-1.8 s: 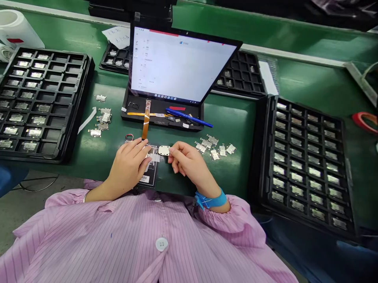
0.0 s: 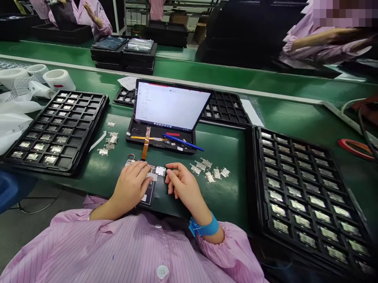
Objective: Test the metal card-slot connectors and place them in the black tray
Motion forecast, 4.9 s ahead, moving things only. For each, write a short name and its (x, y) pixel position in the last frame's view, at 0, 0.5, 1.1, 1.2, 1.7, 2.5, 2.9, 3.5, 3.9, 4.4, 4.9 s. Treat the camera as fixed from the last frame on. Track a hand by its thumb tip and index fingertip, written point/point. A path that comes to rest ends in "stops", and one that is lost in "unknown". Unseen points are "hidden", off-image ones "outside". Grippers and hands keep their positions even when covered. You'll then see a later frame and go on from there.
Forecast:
metal card-slot connector: (160, 171) (160, 170) (160, 170) (160, 170) (160, 170) (160, 169) (160, 171) (166, 181) (170, 187) (174, 188) (195, 163)
small black SIM card holder: (166, 171) (166, 171) (166, 171) (166, 171) (166, 171) (165, 171) (164, 171) (170, 181) (174, 189) (185, 189) (183, 175)
left hand: (150, 176)/(151, 167) (150, 176)/(152, 168) (150, 176)/(153, 168) (150, 176)/(152, 167) (150, 175)/(153, 167) (147, 174)/(150, 167) (147, 174)/(151, 169) (166, 181)/(169, 171) (166, 185)/(168, 185) (171, 182)/(173, 186) (164, 154)/(169, 145)
right hand: (167, 169)/(165, 168) (166, 169)/(165, 168) (166, 170)/(164, 168) (166, 170)/(164, 168) (166, 170)/(165, 168) (169, 176)/(156, 172) (162, 175)/(158, 164) (171, 184)/(167, 170) (173, 192)/(174, 187) (191, 188)/(190, 195) (189, 175)/(188, 179)

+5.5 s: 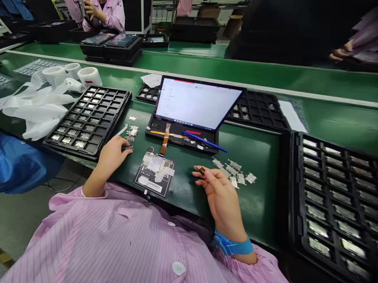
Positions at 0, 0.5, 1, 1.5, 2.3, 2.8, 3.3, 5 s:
metal card-slot connector: (128, 148) (175, 181) (180, 189) (183, 170) (178, 167) (179, 167) hidden (178, 166)
small black SIM card holder: (201, 171) (188, 186) (189, 192) (188, 173) (184, 169) stops
left hand: (130, 148)/(129, 147) (179, 188)/(176, 180) (181, 193)/(182, 185) (168, 172)/(172, 161) (165, 172)/(169, 164) (170, 174)/(177, 165) (180, 170)/(184, 168) (171, 172)/(170, 162)
right hand: (204, 170)/(203, 174) (193, 183)/(193, 189) (191, 189)/(193, 197) (185, 170)/(188, 177) (181, 166)/(185, 172) (182, 165)/(185, 171) (182, 168)/(185, 169) (183, 165)/(184, 166)

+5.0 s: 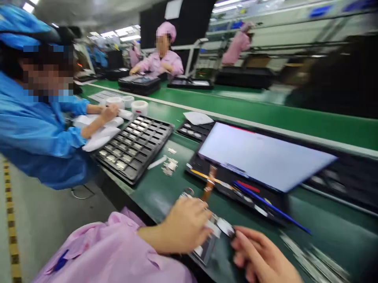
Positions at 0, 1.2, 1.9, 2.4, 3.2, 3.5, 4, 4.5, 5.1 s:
metal card-slot connector: (225, 227) (225, 228) (224, 227) (223, 227) (229, 237) (245, 257) (252, 266) (255, 265) (244, 240)
small black SIM card holder: (233, 234) hidden hidden hidden hidden hidden hidden hidden (292, 273)
left hand: (214, 232)/(212, 216) (208, 230)/(210, 218) (208, 229)/(212, 220) (207, 228)/(212, 221) (215, 235)/(217, 222) (242, 258)/(243, 258) (254, 264)/(248, 264) (254, 259)/(247, 259) (232, 231)/(233, 231)
right hand: (233, 229)/(231, 229) (248, 247)/(221, 230) (242, 242)/(219, 227) (230, 232)/(228, 217) (234, 247)/(232, 229) (247, 263)/(244, 251) (253, 265)/(253, 274) (257, 265)/(255, 274) outside

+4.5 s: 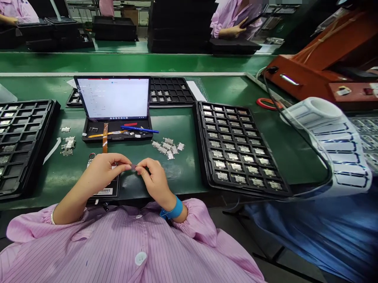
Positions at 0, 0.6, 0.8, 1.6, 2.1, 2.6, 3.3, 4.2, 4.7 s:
metal card-slot connector: (133, 167) (125, 159) (141, 172) (156, 153) stops
metal card-slot connector: hidden hidden hidden (71, 144) (74, 170) (102, 179) (115, 186) (122, 160) (122, 160)
small black SIM card holder: hidden (148, 156) (149, 161) (136, 164) (135, 167) (116, 179) (126, 184) (127, 161) (127, 160)
left hand: (130, 165)/(131, 167) (118, 159)/(121, 158) (130, 170)/(142, 167) (78, 160)/(77, 149) (77, 171)/(75, 165) (107, 180)/(102, 179) (120, 186)/(124, 180) (111, 169)/(113, 159) (110, 169)/(114, 160)
right hand: (137, 166)/(137, 172) (151, 157)/(149, 163) (152, 163)/(150, 166) (137, 163)/(141, 169) (137, 167)/(139, 171) (117, 178)/(123, 184) (127, 184)/(133, 189) (122, 159)/(127, 154) (123, 158)/(126, 155)

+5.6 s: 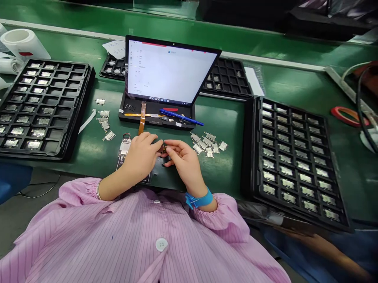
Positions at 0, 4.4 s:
right hand: (166, 148)/(164, 142) (170, 158)/(167, 153)

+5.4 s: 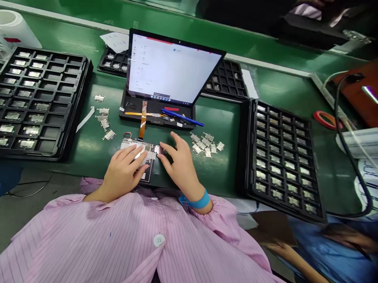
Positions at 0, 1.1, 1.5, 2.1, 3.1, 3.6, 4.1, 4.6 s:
metal card-slot connector: (158, 149) (189, 163) (188, 171) (186, 160) (194, 146) stops
metal card-slot connector: (109, 135) (109, 135) (109, 135) (109, 135) (139, 154) (165, 172) (163, 173) (160, 173)
small black SIM card holder: hidden hidden hidden (210, 159) (176, 173) (176, 171) (173, 173) (170, 173)
left hand: (145, 165)/(148, 154) (181, 156)/(184, 160) (182, 164)/(184, 169) (176, 158)/(181, 159) (142, 154)/(132, 152) (169, 176)/(166, 168) (167, 175)/(166, 170) (165, 175)/(162, 170)
right hand: (162, 153)/(161, 145) (186, 161)/(185, 163) (185, 166)/(187, 173) (211, 158)/(207, 162) (179, 166)/(176, 165) (181, 169)/(182, 168) (177, 170)/(178, 171) (173, 172)/(175, 172)

